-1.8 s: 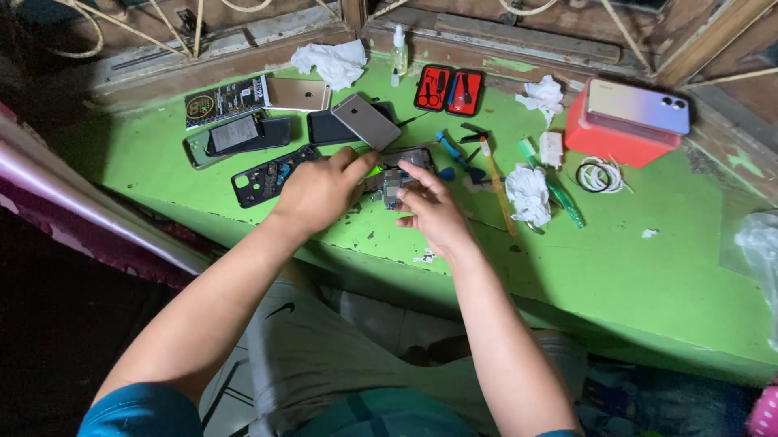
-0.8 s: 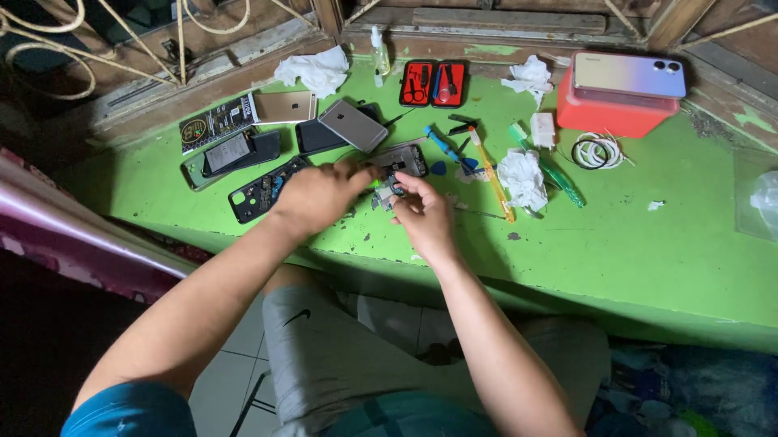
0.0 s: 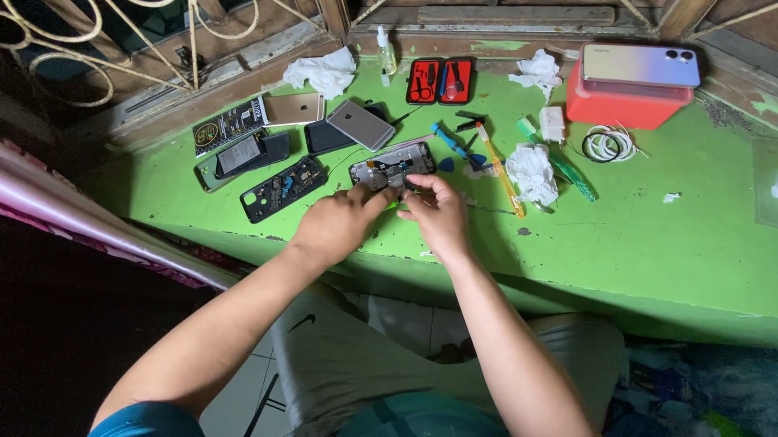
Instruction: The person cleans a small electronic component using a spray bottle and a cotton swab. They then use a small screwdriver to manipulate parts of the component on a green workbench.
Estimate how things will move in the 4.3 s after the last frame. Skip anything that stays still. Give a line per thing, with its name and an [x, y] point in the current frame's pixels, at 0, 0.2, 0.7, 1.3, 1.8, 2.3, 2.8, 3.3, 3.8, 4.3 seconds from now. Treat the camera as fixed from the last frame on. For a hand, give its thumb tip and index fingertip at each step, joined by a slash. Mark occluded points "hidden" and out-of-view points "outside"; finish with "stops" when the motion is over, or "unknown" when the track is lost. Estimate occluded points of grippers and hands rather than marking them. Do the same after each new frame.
left hand: [370, 208]/[387, 192] [368, 206]/[389, 189] [359, 180]/[378, 168] [362, 172]/[391, 162] [374, 187]/[399, 180] [381, 193]/[406, 185] [362, 190]/[384, 178] [359, 191]/[385, 178] [372, 185]/[400, 171] [370, 189]/[395, 175]
right hand: [407, 198]/[408, 181] [406, 199]/[408, 182] [403, 203]/[405, 187] [404, 203]/[410, 188] [409, 199]/[417, 185] [407, 205]/[416, 180] [409, 193]/[403, 180] [434, 168]/[404, 176] stops

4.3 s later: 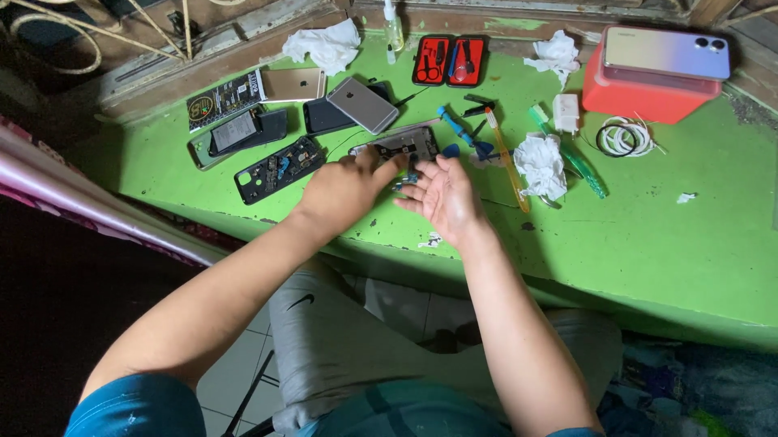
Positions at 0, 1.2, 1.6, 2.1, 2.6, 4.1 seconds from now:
clear spray bottle with green cap: hidden outside outside [366, 2] [364, 16] [364, 16]
orange toothbrush: [507, 159] [507, 159] [507, 159] [507, 159] [507, 159] [448, 172]
left hand: [370, 174]/[397, 160] [360, 7]/outside [371, 15]/outside [358, 19]/outside [330, 166]/[376, 156] [348, 168]/[409, 149]
right hand: [442, 156]/[411, 162] [443, 185]/[415, 173] [440, 180]/[421, 169] [394, 204]/[418, 147] [385, 206]/[404, 151] [467, 180]/[455, 174]

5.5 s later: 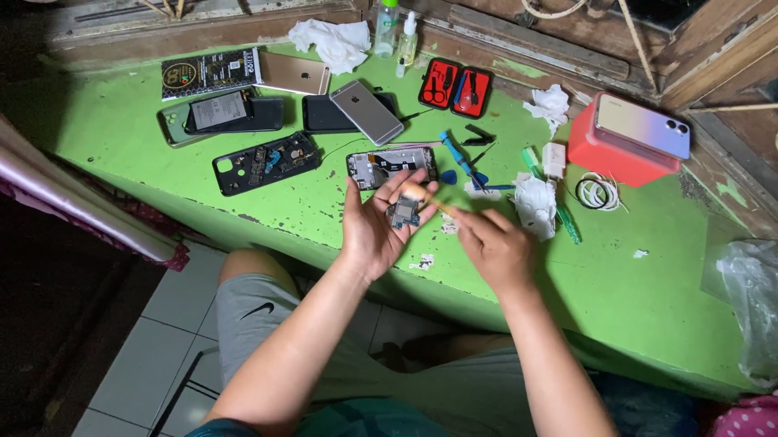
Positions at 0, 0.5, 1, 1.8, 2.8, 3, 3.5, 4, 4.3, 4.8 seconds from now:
orange toothbrush: [445, 209] [444, 206] [443, 211] [433, 231] [415, 238] [412, 253] [416, 249] [426, 242] [403, 249] [416, 251]
left hand: [345, 184]/[412, 173] [344, 180]/[410, 173] [332, 179]/[395, 166] [323, 184]/[383, 166] [317, 185]/[384, 165] [323, 186]/[385, 163] [319, 188]/[389, 168] stops
right hand: [464, 222]/[454, 215] [462, 221]/[453, 213] [459, 225]/[452, 223] [446, 237]/[440, 236] [425, 257]/[422, 252] [425, 273]/[425, 262] [429, 268]/[425, 264] [440, 261]/[436, 257] [417, 269]/[413, 264] [430, 271]/[427, 268]

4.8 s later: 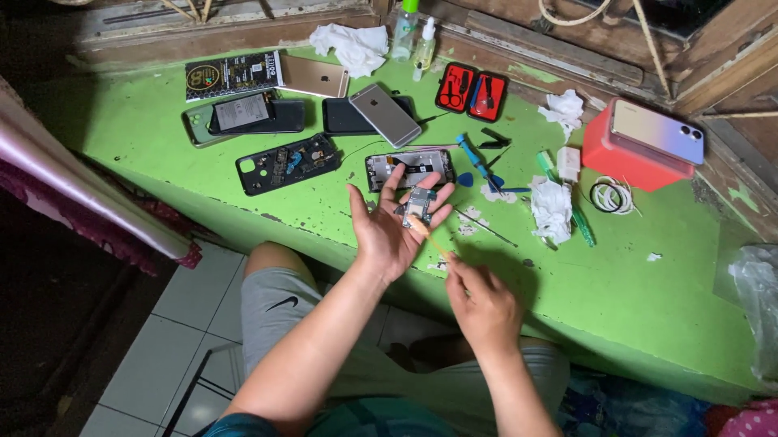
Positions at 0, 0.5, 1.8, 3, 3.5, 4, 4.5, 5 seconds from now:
small phone circuit board: [417, 206] [417, 204] [423, 210] [428, 212] [430, 217] stops
orange toothbrush: [439, 249] [450, 246] [440, 231] [447, 236] [447, 238] [448, 239] [450, 241] [450, 251]
left hand: [344, 188]/[407, 169] [353, 184]/[405, 166] [358, 183]/[415, 170] [365, 181]/[422, 171] [365, 183]/[421, 172] [367, 183]/[425, 173] [361, 182]/[422, 176] [360, 181]/[423, 177]
right hand: [451, 269]/[449, 266] [460, 267]/[462, 258] [447, 250]/[446, 244] [458, 257]/[456, 251] [458, 257]/[456, 252] [458, 260]/[456, 255] [459, 262]/[457, 256] [460, 269]/[457, 266]

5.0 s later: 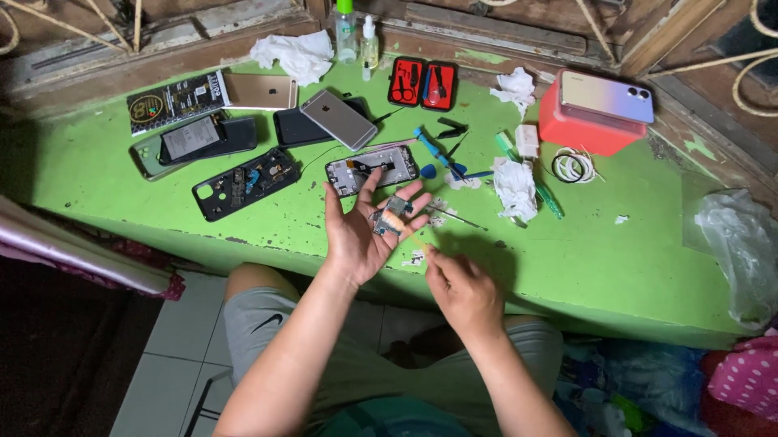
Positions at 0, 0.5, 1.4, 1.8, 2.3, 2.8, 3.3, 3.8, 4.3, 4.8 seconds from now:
orange toothbrush: [419, 244] [412, 247] [411, 248] [417, 249] [432, 244] [439, 233] [435, 218] [433, 226] [427, 223] [429, 220]
right hand: [432, 260]/[428, 257] [423, 266]/[419, 261] [425, 259]/[419, 258] [431, 261]/[427, 260] [444, 263]/[441, 260] [457, 247]/[451, 244] [451, 234]/[446, 229] [442, 246]/[441, 242] [435, 243]/[433, 241] [437, 234]/[436, 231]

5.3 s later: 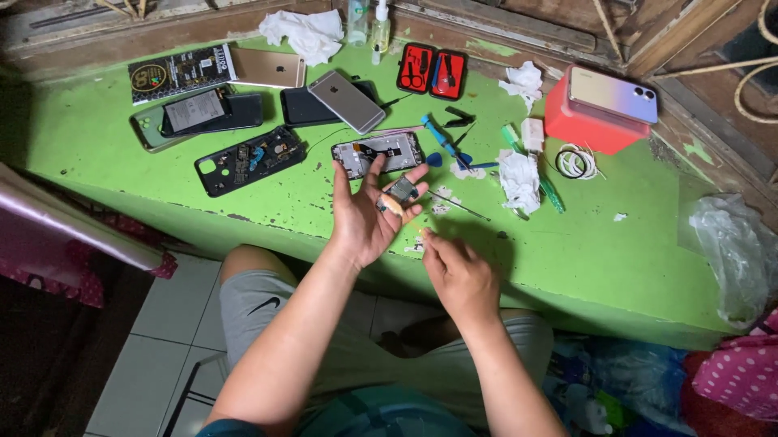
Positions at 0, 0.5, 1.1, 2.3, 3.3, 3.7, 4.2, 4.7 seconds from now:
orange toothbrush: [421, 227] [419, 227] [432, 214] [438, 229] [471, 131] [453, 125] stops
left hand: [329, 166]/[388, 162] [336, 165]/[388, 162] [334, 167]/[381, 162] [332, 167]/[383, 164] [335, 163]/[391, 155] [341, 179]/[375, 150] [393, 211]/[382, 152] [355, 191]/[343, 170]
right hand: [428, 244]/[426, 239] [431, 242]/[427, 239] [443, 231]/[440, 228] [447, 247]/[447, 241] [482, 158]/[486, 132] [399, 223]/[413, 190] [398, 216]/[414, 182] [397, 220]/[401, 196]

